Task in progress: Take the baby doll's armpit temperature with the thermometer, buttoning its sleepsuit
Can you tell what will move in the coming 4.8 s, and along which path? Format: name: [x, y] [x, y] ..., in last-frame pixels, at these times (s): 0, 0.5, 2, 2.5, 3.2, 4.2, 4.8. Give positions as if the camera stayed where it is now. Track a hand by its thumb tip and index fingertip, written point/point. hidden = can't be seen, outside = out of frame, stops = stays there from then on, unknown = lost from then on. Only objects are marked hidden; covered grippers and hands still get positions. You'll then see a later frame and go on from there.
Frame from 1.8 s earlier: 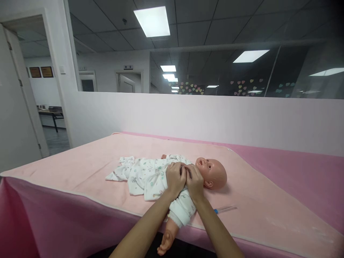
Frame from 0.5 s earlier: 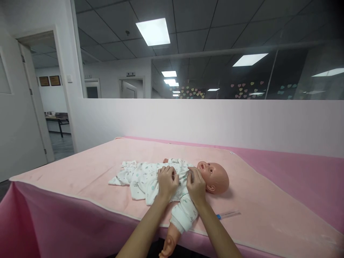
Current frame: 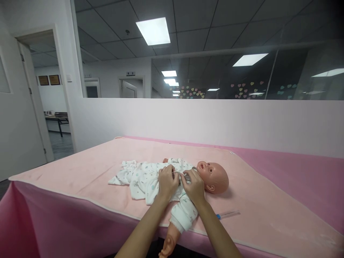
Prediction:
white patterned baby sleepsuit: [154, 183] [154, 182] [155, 183] [154, 182] [156, 182] [167, 185] [168, 184]
left hand: [174, 173]/[176, 174] [175, 176]/[177, 176] [178, 177]/[178, 176] [177, 175]/[178, 176] [177, 175]/[181, 171] [183, 169]/[182, 171] [162, 179]/[164, 179]
right hand: [183, 175]/[183, 175] [185, 173]/[184, 176] [185, 173]/[184, 176] [185, 173]/[184, 176] [185, 172]/[182, 172] [228, 210]/[219, 206] [231, 209]/[223, 206]

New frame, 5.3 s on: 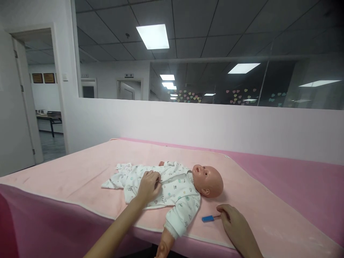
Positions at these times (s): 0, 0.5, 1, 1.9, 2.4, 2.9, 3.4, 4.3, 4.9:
right hand: [225, 212]/[218, 209] [225, 213]/[218, 210] [225, 213]/[218, 210] [225, 212]/[218, 210] [234, 219]/[227, 214] [231, 215]/[228, 219] stops

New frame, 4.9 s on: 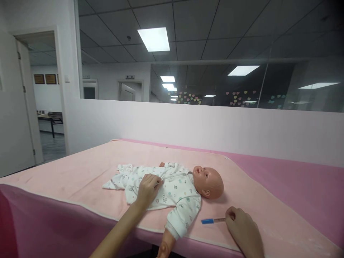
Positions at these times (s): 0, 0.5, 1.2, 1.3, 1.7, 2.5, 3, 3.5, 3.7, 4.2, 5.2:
clear thermometer case with blue cap: [216, 220] [216, 221] [216, 220] [216, 220] [216, 220] [216, 220] [216, 220] [214, 218] [214, 215] [219, 204] hidden
left hand: [161, 181]/[160, 185] [160, 182]/[161, 184] [158, 183]/[162, 185] [158, 183]/[162, 185] [158, 186]/[163, 184] [158, 182]/[163, 181] [155, 181]/[159, 181] [167, 169]/[170, 169] [178, 170]/[181, 172] [179, 164]/[179, 167] [176, 164]/[173, 167]
right hand: [232, 216]/[229, 221] [232, 216]/[229, 221] [232, 216]/[229, 221] [232, 216]/[229, 221] [232, 217]/[229, 220] [232, 216]/[229, 221] [232, 216]/[229, 220] [230, 213]/[227, 218] [229, 214]/[225, 216] [234, 203]/[230, 205] [182, 165]/[179, 165]

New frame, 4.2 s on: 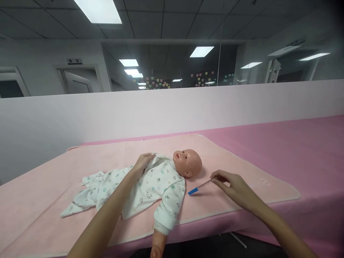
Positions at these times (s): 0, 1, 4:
right hand: [213, 179]/[211, 181] [161, 157]/[158, 158] [192, 149]/[185, 153]

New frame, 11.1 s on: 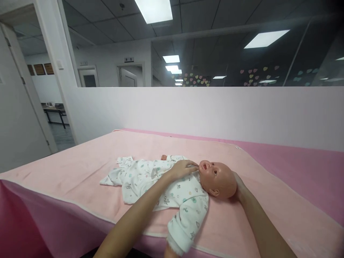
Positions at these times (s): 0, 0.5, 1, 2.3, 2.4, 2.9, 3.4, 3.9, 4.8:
clear thermometer case with blue cap: hidden hidden hidden [210, 186] [225, 208] [243, 216] stops
white patterned baby sleepsuit: [156, 178] [164, 186] [164, 185] [165, 187] [163, 187] [162, 189] [161, 188] [158, 190] [159, 191]
left hand: [198, 171]/[199, 168] [184, 156]/[185, 157] [181, 154]/[180, 152] [192, 175]/[195, 173] [190, 176]/[194, 174] [189, 172]/[191, 165] [185, 171]/[191, 166] [188, 176]/[192, 169] [189, 176]/[191, 167]
right hand: [217, 170]/[211, 171] [226, 153]/[221, 153] [184, 162]/[183, 161] [238, 201]/[236, 197] [251, 218]/[247, 216] [210, 184]/[206, 181] [193, 175]/[188, 170] [191, 173]/[189, 170] [190, 173]/[186, 171]

